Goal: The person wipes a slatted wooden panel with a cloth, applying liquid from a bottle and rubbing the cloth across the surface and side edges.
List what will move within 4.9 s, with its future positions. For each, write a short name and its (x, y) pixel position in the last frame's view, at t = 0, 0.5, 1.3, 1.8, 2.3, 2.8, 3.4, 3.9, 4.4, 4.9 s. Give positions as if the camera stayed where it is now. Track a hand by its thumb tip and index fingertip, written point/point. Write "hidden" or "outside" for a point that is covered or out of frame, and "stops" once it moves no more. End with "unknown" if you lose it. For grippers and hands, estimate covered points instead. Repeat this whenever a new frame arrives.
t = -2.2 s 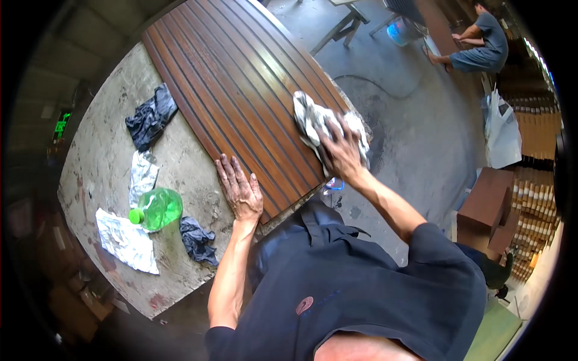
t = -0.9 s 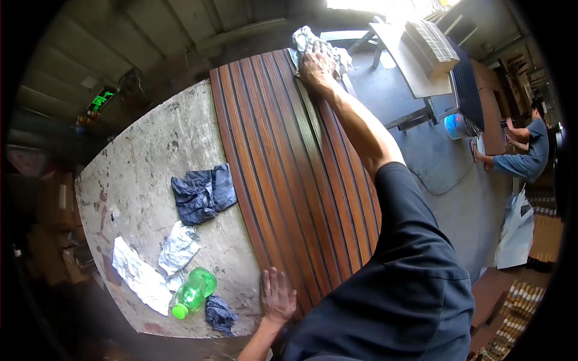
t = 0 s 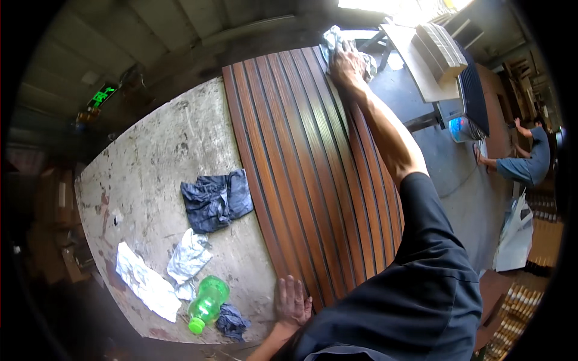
stained white wiping cloth: (346, 54) (296, 170) (295, 182) (266, 72) (306, 157) (312, 86) (347, 176) (368, 92) (320, 105) (256, 76)
right hand: (334, 56)/(339, 45) (291, 196)/(279, 172) (295, 212)/(277, 195) (254, 90)/(252, 68) (295, 188)/(289, 162) (298, 103)/(302, 78) (336, 196)/(336, 172) (356, 97)/(364, 83) (315, 129)/(307, 110) (242, 103)/(238, 78)

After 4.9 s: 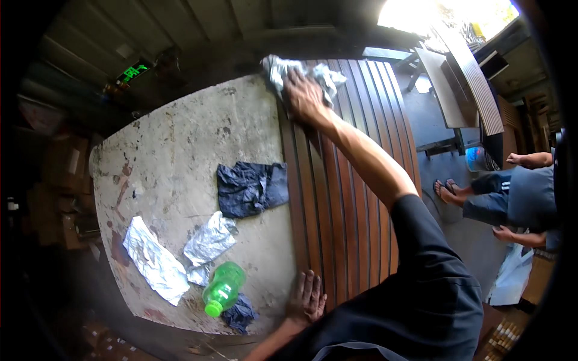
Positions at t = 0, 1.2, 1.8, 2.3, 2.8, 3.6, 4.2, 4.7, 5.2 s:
slatted wooden panel: (348, 176) (348, 176) (348, 176) (348, 176) (348, 176) (358, 229) (356, 228) (375, 284) (323, 346)
stained white wiping cloth: (303, 77) (332, 229) (407, 258) (419, 261) (339, 310) (341, 321) (412, 298) outside outside
left hand: (324, 295)/(317, 277) (283, 281)/(270, 260) (311, 274)/(304, 256) (315, 274)/(307, 254) (311, 269)/(307, 254) (323, 297)/(318, 284) (317, 305)/(316, 295) outside/(389, 357) outside
right hand: (286, 99)/(286, 75) (314, 249)/(315, 233) (388, 262)/(400, 251) (417, 258)/(426, 248) (342, 317)/(340, 311) (349, 316)/(346, 316) (413, 290)/(412, 286) outside/(422, 353) outside

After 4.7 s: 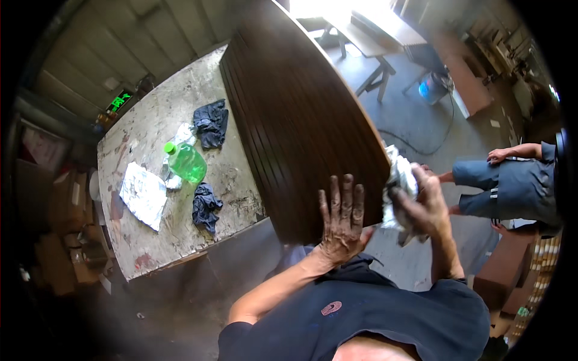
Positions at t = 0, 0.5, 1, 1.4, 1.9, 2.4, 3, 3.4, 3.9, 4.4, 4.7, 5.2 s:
slatted wooden panel: (303, 126) (219, 134) (208, 114) (197, 88) (207, 63) (211, 79) (213, 108) (255, 142) (300, 145) (298, 143) (299, 140) (288, 136)
stained white wiping cloth: (400, 191) (231, 242) (205, 56) (194, 37) outside (235, 31) (254, 66) (313, 122) (367, 158) (359, 173) (363, 153) (360, 139)
left hand: (367, 227)/(354, 185) (285, 247)/(270, 238) (238, 274)/(227, 268) (230, 281)/(222, 286) (221, 273)/(216, 285) (224, 277)/(212, 285) (225, 286)/(214, 282) (293, 266)/(270, 238) (301, 245)/(288, 224) (233, 237)/(236, 247) (232, 242)/(237, 250) (241, 249)/(251, 259)
right hand: (396, 187)/(400, 173) (237, 297)/(228, 272) (189, 66)/(199, 68) (177, 42)/(185, 46) outside (229, 14)/(222, 14) (250, 44)/(245, 54) (294, 75)/(282, 93) (356, 142)/(353, 139) (351, 158)/(354, 160) (358, 132)/(359, 131) (374, 112)/(370, 116)

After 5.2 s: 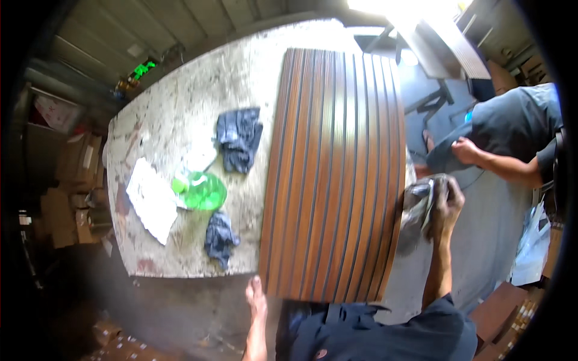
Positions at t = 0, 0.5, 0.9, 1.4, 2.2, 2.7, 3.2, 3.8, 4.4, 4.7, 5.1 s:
slatted wooden panel: (336, 167) (347, 164) (343, 161) (348, 160) (341, 160) (333, 164) (330, 163) (332, 166) (330, 170) (335, 187) (327, 208)
stained white wiping cloth: (420, 208) (340, 155) (310, 52) (310, 52) (350, 50) (381, 58) (372, 86) (393, 121) (393, 73) (397, 199) (369, 332)
left hand: (255, 277)/(262, 284) (260, 274)/(264, 283) (260, 284)/(265, 292) (264, 286)/(269, 295) (256, 286)/(262, 289) (257, 289)/(252, 291) (252, 286)/(257, 290) (253, 285)/(257, 291) (249, 287)/(255, 297) (247, 276)/(254, 280) (246, 262)/(251, 260)
right hand: (447, 182)/(440, 183) (340, 166)/(337, 141) (297, 46)/(300, 40) (300, 45)/(302, 48) (325, 55)/(324, 50) (364, 55)/(366, 50) (367, 84)/(368, 78) (396, 111)/(396, 104) (391, 65)/(392, 62) (398, 195)/(400, 185) (371, 323)/(374, 319)

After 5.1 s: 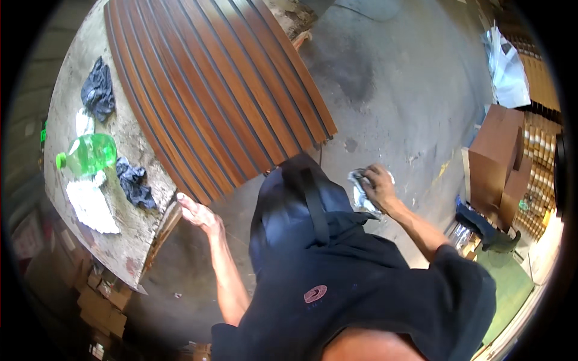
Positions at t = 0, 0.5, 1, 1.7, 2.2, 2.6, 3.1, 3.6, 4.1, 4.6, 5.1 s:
slatted wooden panel: (217, 90) (225, 93) (229, 92) (231, 104) (231, 96) (233, 96) (222, 100) (228, 99) (219, 103) (222, 93) (208, 85)
stained white wiping cloth: (366, 191) (370, 163) (309, 213) (299, 172) (298, 155) (299, 147) (293, 140) (342, 176) (314, 129) (321, 138) (302, 63)
left hand: (178, 197)/(188, 193) (176, 190)/(186, 176) (177, 186)/(185, 173) (228, 166)/(242, 155) (233, 160)/(246, 151) (235, 157)/(250, 148) (229, 157)/(244, 149) (255, 178)/(255, 161) (247, 157)/(253, 151) (246, 152)/(259, 152) (252, 140)/(256, 136)
right hand: (360, 180)/(359, 173) (367, 142)/(366, 135) (311, 199)/(304, 192) (288, 157)/(290, 150) (289, 140)/(286, 132) (289, 134)/(288, 126) (290, 137)/(290, 131) (342, 165)/(345, 160) (310, 116)/(313, 109) (313, 118)/(319, 116) (286, 51)/(292, 46)

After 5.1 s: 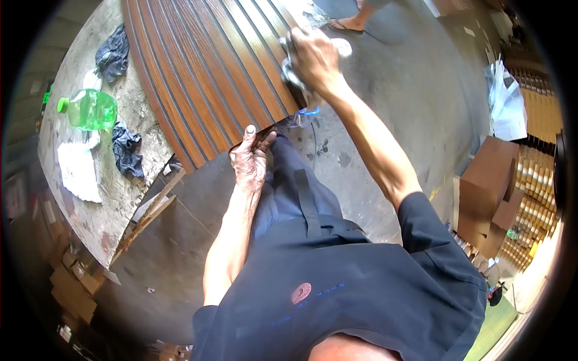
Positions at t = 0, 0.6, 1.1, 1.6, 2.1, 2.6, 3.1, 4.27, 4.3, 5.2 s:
slatted wooden panel: (215, 72) (221, 74) (223, 78) (195, 43) (192, 38) (174, 24) (63, 154) (68, 225) (68, 226) (80, 201)
stained white wiping cloth: (305, 61) (315, 153) (250, 181) (192, 132) (339, 69) (330, 41) (215, 29) (85, 147) (85, 153) (70, 115)
flat crumpled white rag: (79, 171) (79, 171) (79, 171) (79, 171) (79, 171) (79, 171) hidden (107, 161) (107, 163) (54, 126)
left hand: (248, 129)/(253, 127) (256, 159)/(254, 148) (212, 180)/(206, 161) (211, 183)/(209, 171) (187, 158)/(184, 149) (44, 161)/(44, 148) (86, 332)/(83, 323) (93, 303)/(98, 299) (94, 303)/(99, 298) (116, 276)/(124, 274)
right hand: (292, 49)/(298, 46) (303, 135)/(311, 131) (238, 190)/(232, 183) (194, 161)/(184, 155) (326, 51)/(318, 55) (308, 25)/(296, 25) (156, 32)/(149, 22) (87, 156)/(89, 141) (85, 159)/(87, 146) (59, 117)/(58, 107)

